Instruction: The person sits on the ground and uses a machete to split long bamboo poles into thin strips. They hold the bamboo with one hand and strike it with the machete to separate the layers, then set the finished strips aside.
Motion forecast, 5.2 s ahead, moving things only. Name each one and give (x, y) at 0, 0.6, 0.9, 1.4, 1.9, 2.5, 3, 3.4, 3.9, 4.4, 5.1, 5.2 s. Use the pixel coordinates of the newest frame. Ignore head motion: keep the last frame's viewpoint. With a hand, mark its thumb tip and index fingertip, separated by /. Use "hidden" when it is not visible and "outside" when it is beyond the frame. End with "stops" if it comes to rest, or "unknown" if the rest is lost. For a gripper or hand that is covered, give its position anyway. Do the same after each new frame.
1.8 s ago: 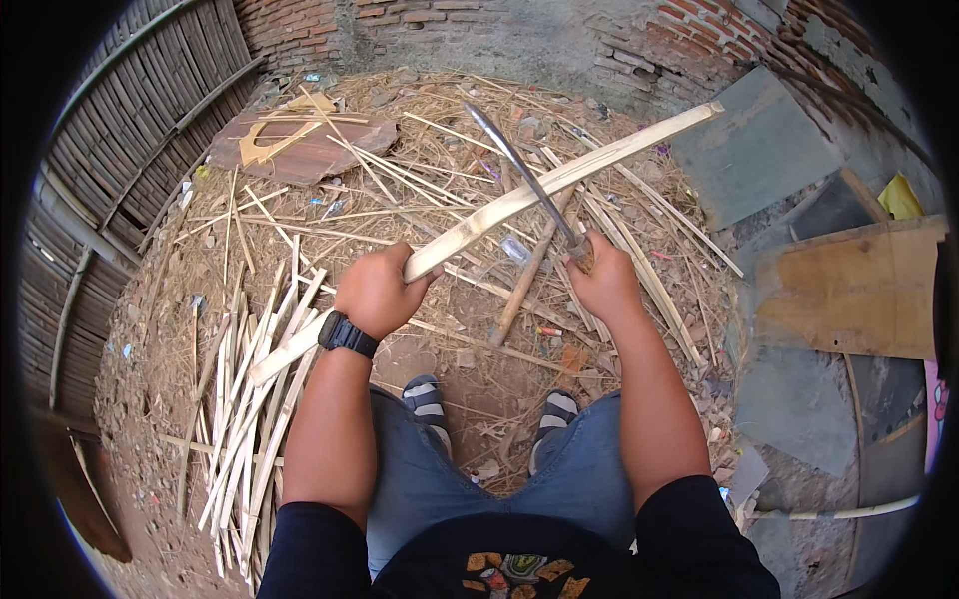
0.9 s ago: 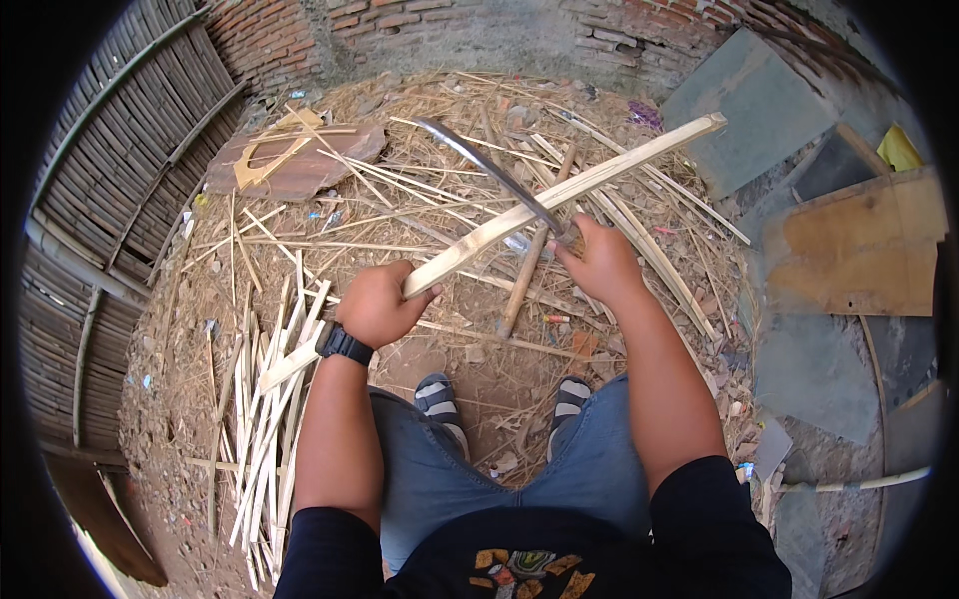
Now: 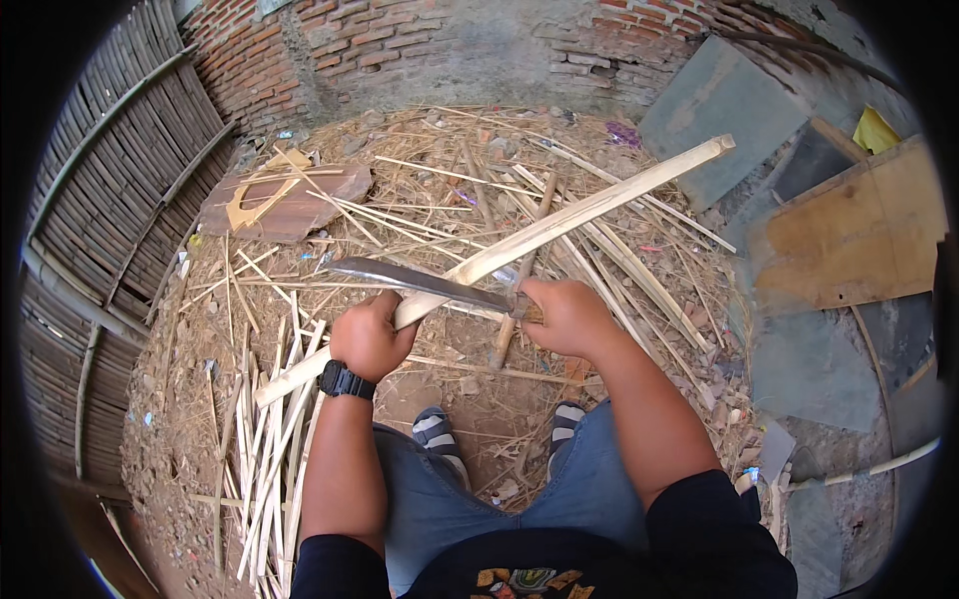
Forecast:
machete: (447, 289) (457, 271) (479, 252) (458, 285) (437, 283) (454, 272) (456, 276) (479, 233) (474, 245) (507, 214) (485, 243) (551, 192)
long wide bamboo slat: (494, 256) (487, 240) (479, 249) (489, 235) (480, 246) (487, 253) (515, 258) (496, 246) (479, 257) (486, 261) (485, 256) (476, 251)
left hand: (411, 319)/(395, 311) (394, 314)/(380, 306) (399, 316)/(384, 304) (398, 310)/(384, 293) (408, 306)/(392, 299) (413, 313)/(394, 310) (426, 324)/(404, 322) (424, 321)/(399, 324) (415, 320)/(391, 320) (416, 317)/(393, 315) (402, 315)/(384, 306) (393, 312)/(378, 304)
right hand: (528, 319)/(532, 297) (537, 311)/(539, 284) (543, 303)/(548, 276) (534, 323)/(534, 297) (515, 324)/(517, 300) (532, 301)/(541, 277) (532, 306)/(536, 281) (534, 292)/(542, 267) (535, 302)/(540, 279) (549, 283)/(561, 260) (543, 298)/(554, 273) (564, 271)/(575, 247)

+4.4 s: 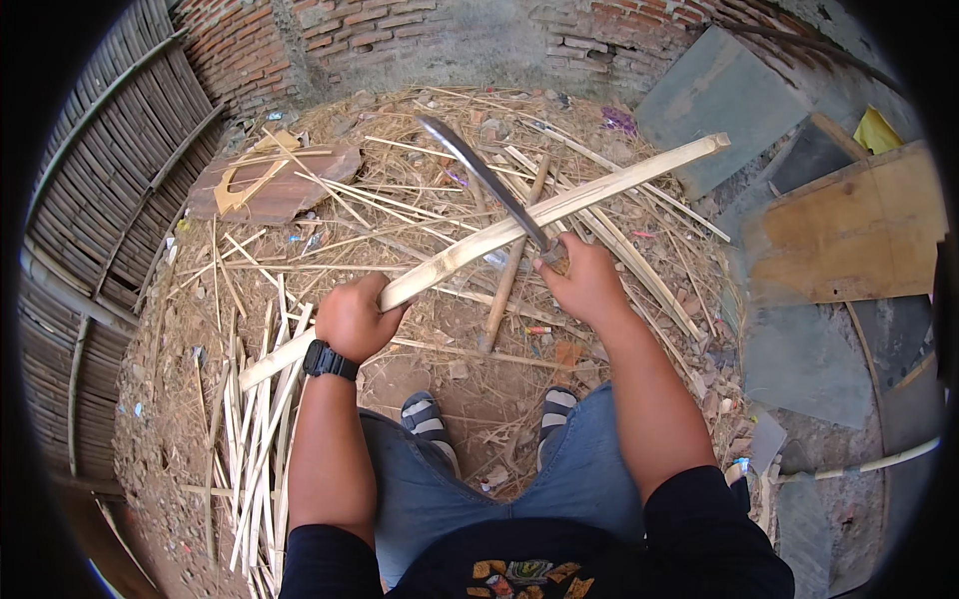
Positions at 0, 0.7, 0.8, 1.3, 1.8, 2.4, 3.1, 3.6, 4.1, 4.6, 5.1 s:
machete: (502, 195) (478, 224) (548, 174) (535, 171) (544, 175) (536, 180) (476, 234) (472, 231) (506, 212) (530, 174) (445, 258)
long wide bamboo slat: (479, 243) (478, 237) (469, 232) (474, 228) (477, 235) (480, 241) (488, 231) (483, 248) (478, 254) (436, 237) (388, 274)
left hand: (406, 300)/(382, 298) (392, 298)/(373, 289) (382, 294)/(367, 286) (382, 294)/(369, 284) (400, 302)/(379, 299) (408, 302)/(381, 301) (414, 316)/(378, 315) (418, 323)/(384, 319) (416, 307)/(379, 311) (324, 322)/(284, 318) (277, 404)/(240, 412)
right hand: (544, 267)/(556, 243) (538, 282)/(549, 256) (559, 254)/(572, 230) (560, 250)/(572, 225) (569, 245)/(579, 229) (558, 258)/(569, 240) (542, 285)/(547, 259) (534, 288)/(541, 262) (552, 276)/(562, 254) (571, 247)/(582, 232) (529, 297)/(533, 275)

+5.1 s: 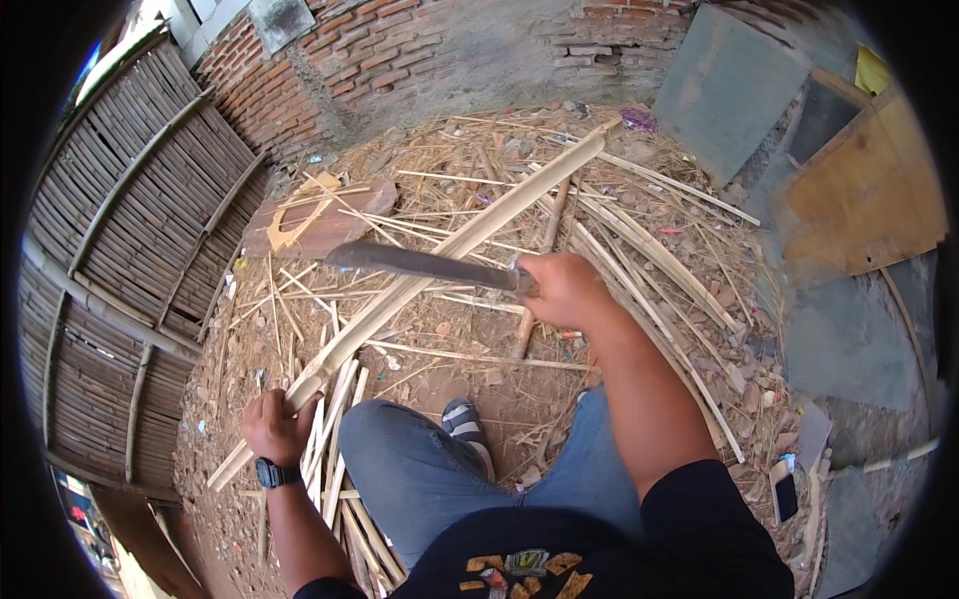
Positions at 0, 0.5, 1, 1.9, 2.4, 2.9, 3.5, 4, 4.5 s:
machete: (447, 270) (633, 186) (621, 196) (448, 279) (513, 213) (538, 198) (493, 226) (494, 229) (487, 233)
long wide bamboo slat: (405, 288) (320, 385) (319, 384) (363, 352) (372, 356) (378, 357) stops
left hand: (314, 395)/(283, 400) (305, 482)/(289, 503) (322, 497)/(313, 516) (286, 474)/(263, 482) (279, 472)/(249, 477) (283, 470)/(252, 476) stops
right hand: (524, 297)/(527, 277) (607, 223)/(619, 232) (598, 232)/(611, 237) (519, 307)/(517, 278) (557, 266)/(564, 243) (569, 256)/(581, 235) (547, 280)/(552, 256) (549, 277)/(555, 251) (550, 277)/(552, 248)

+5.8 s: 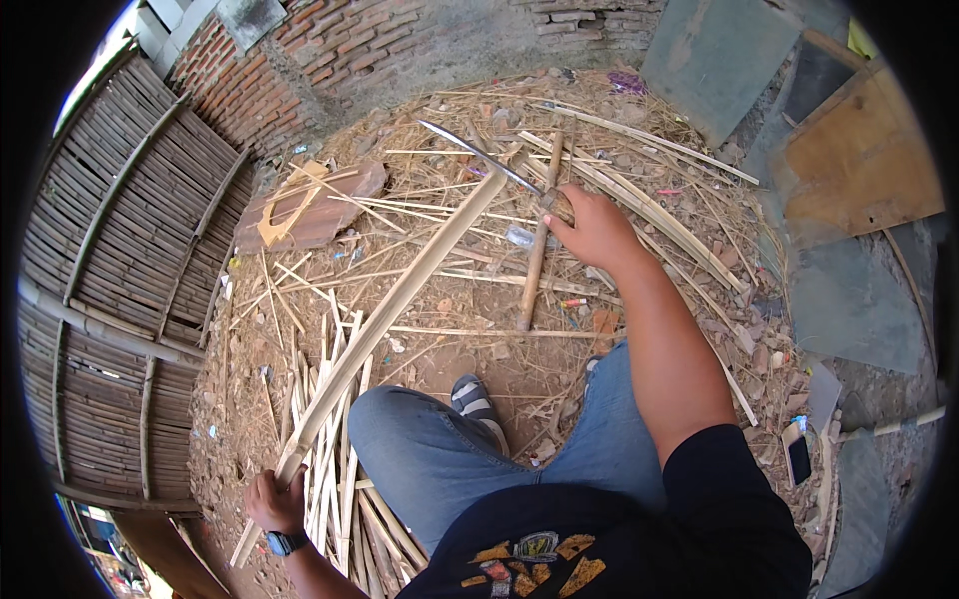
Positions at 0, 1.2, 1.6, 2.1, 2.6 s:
machete: (502, 168) (536, 172) (537, 170) (537, 183) (558, 175)
long wide bamboo slat: (375, 326) (379, 334) (379, 334) (370, 345) (350, 268)
left hand: (301, 467)/(272, 477) (306, 466)/(276, 474) (305, 468)/(276, 477) (286, 477)/(257, 484) (264, 480)/(238, 487)
right hand: (544, 222)/(563, 195) (560, 194)/(569, 209) (572, 186)/(568, 215) (574, 194)/(572, 225) (584, 189)/(583, 213)

